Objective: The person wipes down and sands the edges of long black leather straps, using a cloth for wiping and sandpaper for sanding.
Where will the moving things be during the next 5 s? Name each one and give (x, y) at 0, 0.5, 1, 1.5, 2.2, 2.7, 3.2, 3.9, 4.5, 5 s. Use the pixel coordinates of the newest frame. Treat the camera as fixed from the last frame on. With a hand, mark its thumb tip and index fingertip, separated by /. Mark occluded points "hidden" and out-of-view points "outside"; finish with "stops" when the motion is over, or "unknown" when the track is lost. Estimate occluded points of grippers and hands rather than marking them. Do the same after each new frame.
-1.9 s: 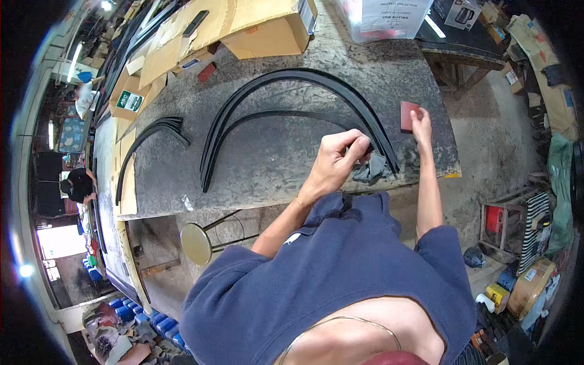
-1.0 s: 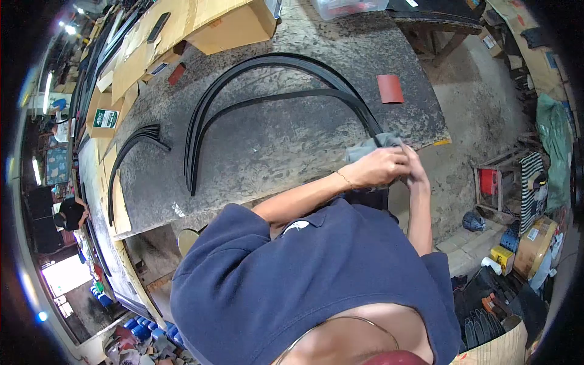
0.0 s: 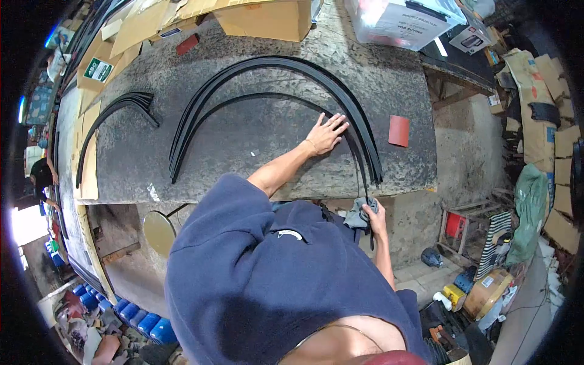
long black leather strap: (306, 101) (301, 100) (310, 104) (315, 107) (315, 115) (349, 167) (347, 182) (347, 188) (274, 135) (313, 118)
grey wiping cloth: (360, 214) (361, 208) (362, 203) (363, 204) (381, 210) (415, 216) (425, 217) (419, 214) (348, 213) (353, 223)
left hand: (340, 139)/(347, 124) (326, 126)/(327, 108) (335, 143)/(353, 129) (346, 147)/(357, 133) (345, 139)/(343, 135) (335, 154)/(316, 164) (322, 180)/(319, 175) (316, 194)/(321, 184) (278, 142)/(264, 131) (299, 133)/(310, 135)
right hand: (364, 205)/(364, 201) (367, 201)/(368, 196) (367, 202)/(368, 196) (370, 202)/(369, 199) (387, 208)/(386, 201) (432, 227)/(433, 208) (446, 234)/(456, 211) (445, 229)/(452, 205) (366, 216)/(360, 198) (354, 219)/(343, 205)

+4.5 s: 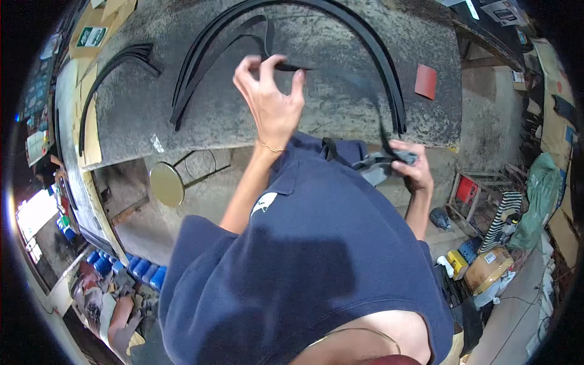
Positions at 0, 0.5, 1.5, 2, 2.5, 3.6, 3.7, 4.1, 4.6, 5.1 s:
long black leather strap: (294, 68) (339, 52) (342, 28) (362, 21) (316, 50) (336, 52) (392, 54) (405, 50) (356, 108) (383, 65)
grey wiping cloth: (383, 164) (392, 181) (389, 140) stops
red sandpaper with white back: (425, 81) (425, 81) (422, 82) (429, 58) (351, 81) (370, 68) (400, 29) (365, 85) (375, 65) (389, 31)
left hand: (298, 74)/(281, 61) (322, 67)/(334, 71) (283, 70)/(291, 84) (334, 77)/(350, 94) (341, 108)/(356, 119) (350, 102)/(364, 127) (355, 108)/(372, 132) (351, 103)/(367, 125) (344, 103)/(360, 125) (341, 104)/(357, 129)
right hand: (394, 169)/(388, 147) (380, 170)/(368, 153) (417, 77)/(425, 61) (451, 80)/(441, 65) (370, 104)/(347, 86) (386, 97)/(370, 76) (408, 63)/(395, 40) (383, 121)/(362, 110) (391, 98)/(373, 81) (402, 62)/(386, 39)

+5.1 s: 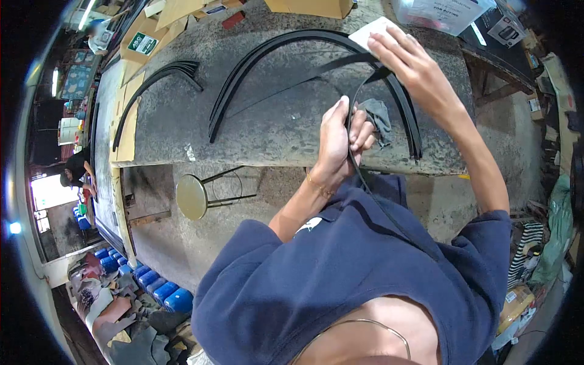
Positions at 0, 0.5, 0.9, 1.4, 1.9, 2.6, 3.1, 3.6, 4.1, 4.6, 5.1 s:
long black leather strap: (372, 62) (371, 70) (353, 78) (357, 79) (358, 110) (361, 73) (372, 86) (372, 82) (387, 93) (376, 91) (357, 135)
red sandpaper with white back: (376, 38) (377, 41) (369, 59) (365, 47) (353, 68) (406, 73) (392, 61) (406, 80) (397, 72) (391, 68) (362, 87)
left hand: (343, 96)/(357, 114) (342, 94)/(355, 111) (342, 88)/(362, 92) (347, 86)/(361, 100) (346, 88)/(363, 103) (357, 95)/(366, 97) (370, 100)/(377, 98) (351, 81)/(360, 86) (366, 97)/(368, 113) (357, 95)/(366, 113) (356, 86)/(369, 105)
right hand: (393, 65)/(374, 45) (395, 67)/(375, 46) (399, 91)/(379, 67) (383, 72)/(364, 58) (372, 89)/(353, 81) (415, 74)/(404, 64) (400, 67)/(391, 61) (411, 86)/(408, 74) (403, 91)/(396, 73) (404, 88)/(393, 70) (381, 104)/(368, 89)

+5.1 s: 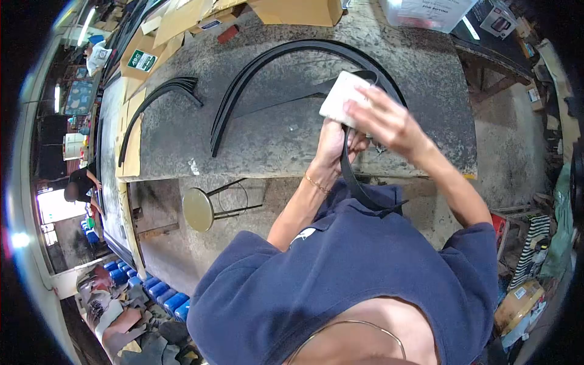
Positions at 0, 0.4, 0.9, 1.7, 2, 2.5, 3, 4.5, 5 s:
long black leather strap: (346, 146) (352, 110) (345, 115) (354, 130) (366, 128) (352, 125) (344, 153) (354, 164) (347, 173)
red sandpaper with white back: (348, 99) (369, 71) (386, 113) (402, 155) (389, 147) (405, 120) (358, 99) (371, 124) (374, 104)
left hand: (342, 98)/(356, 116) (339, 104)/(353, 122) (329, 111)/(354, 119) (348, 129)/(353, 133) (352, 133)/(364, 143) (343, 119)/(346, 136) (338, 117)/(349, 136) (362, 144)/(362, 135) (355, 107)/(363, 123)
right hand: (368, 114)/(353, 101) (383, 89)/(371, 78) (399, 120)/(385, 81) (408, 157)/(398, 144) (398, 148)/(391, 125) (407, 131)/(405, 100) (365, 127)/(351, 109) (378, 123)/(376, 96) (375, 110)/(374, 78)

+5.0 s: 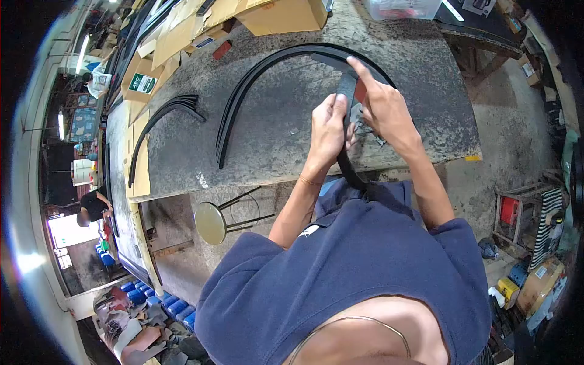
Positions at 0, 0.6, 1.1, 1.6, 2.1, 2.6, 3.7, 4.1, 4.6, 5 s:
long black leather strap: (344, 160) (327, 164) (324, 157) (306, 154) (338, 146) (386, 122) (290, 81) (261, 68) (247, 80) (249, 106)
grey wiping cloth: (367, 130) (367, 130) (367, 130) (367, 130) (367, 130) (367, 130) (367, 130) (367, 130) (332, 118) (262, 204)
red sandpaper with white back: (360, 90) (357, 61) (345, 59) (448, 104) (445, 122) stops
left hand: (342, 95)/(352, 109) (307, 93)/(320, 109) (312, 93)/(322, 106) (287, 98)/(304, 113) (338, 103)/(351, 102) (334, 100)/(335, 95) (235, 126)/(229, 133) (242, 121)/(236, 119) (279, 124)/(286, 122) (296, 178)/(283, 155)
right hand: (362, 97)/(355, 65) (361, 75)/(347, 59) (349, 70)/(336, 56) (446, 109)/(447, 94) (364, 83)/(344, 90) (373, 79)/(354, 101) (370, 141)/(371, 147) (312, 112)/(319, 107) (359, 118)/(358, 106) (309, 168)/(300, 162)

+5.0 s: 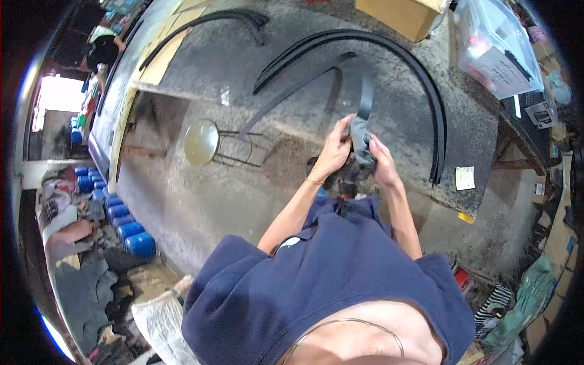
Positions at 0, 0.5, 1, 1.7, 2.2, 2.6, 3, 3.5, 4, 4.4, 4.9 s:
long black leather strap: (354, 57) (314, 92) (271, 149) (291, 186) (261, 171) (253, 211) (207, 240) (218, 287) (225, 284) (249, 261) (268, 221)
grey wiping cloth: (361, 144) (299, 183) (267, 231) (313, 162) (264, 158) (283, 112) (177, 217) (195, 244) (360, 194) (253, 234) (295, 227)
left hand: (352, 142)/(354, 116) (286, 204)/(277, 199) (265, 253)/(262, 248) (247, 275)/(243, 268) (250, 198)/(255, 207) (235, 273)/(240, 277) (205, 236)/(215, 234) (220, 283)/(228, 280) (224, 278)/(229, 280) (215, 243)/(224, 239) (150, 90)/(171, 95)
right hand: (372, 142)/(362, 132) (314, 150)/(301, 158) (268, 206)/(270, 217) (325, 125)/(321, 145) (260, 121)/(269, 140) (285, 72)/(292, 92) (169, 188)/(182, 198) (185, 209)/(205, 222) (415, 153)/(386, 163) (251, 234)/(246, 224) (277, 245)/(279, 225)

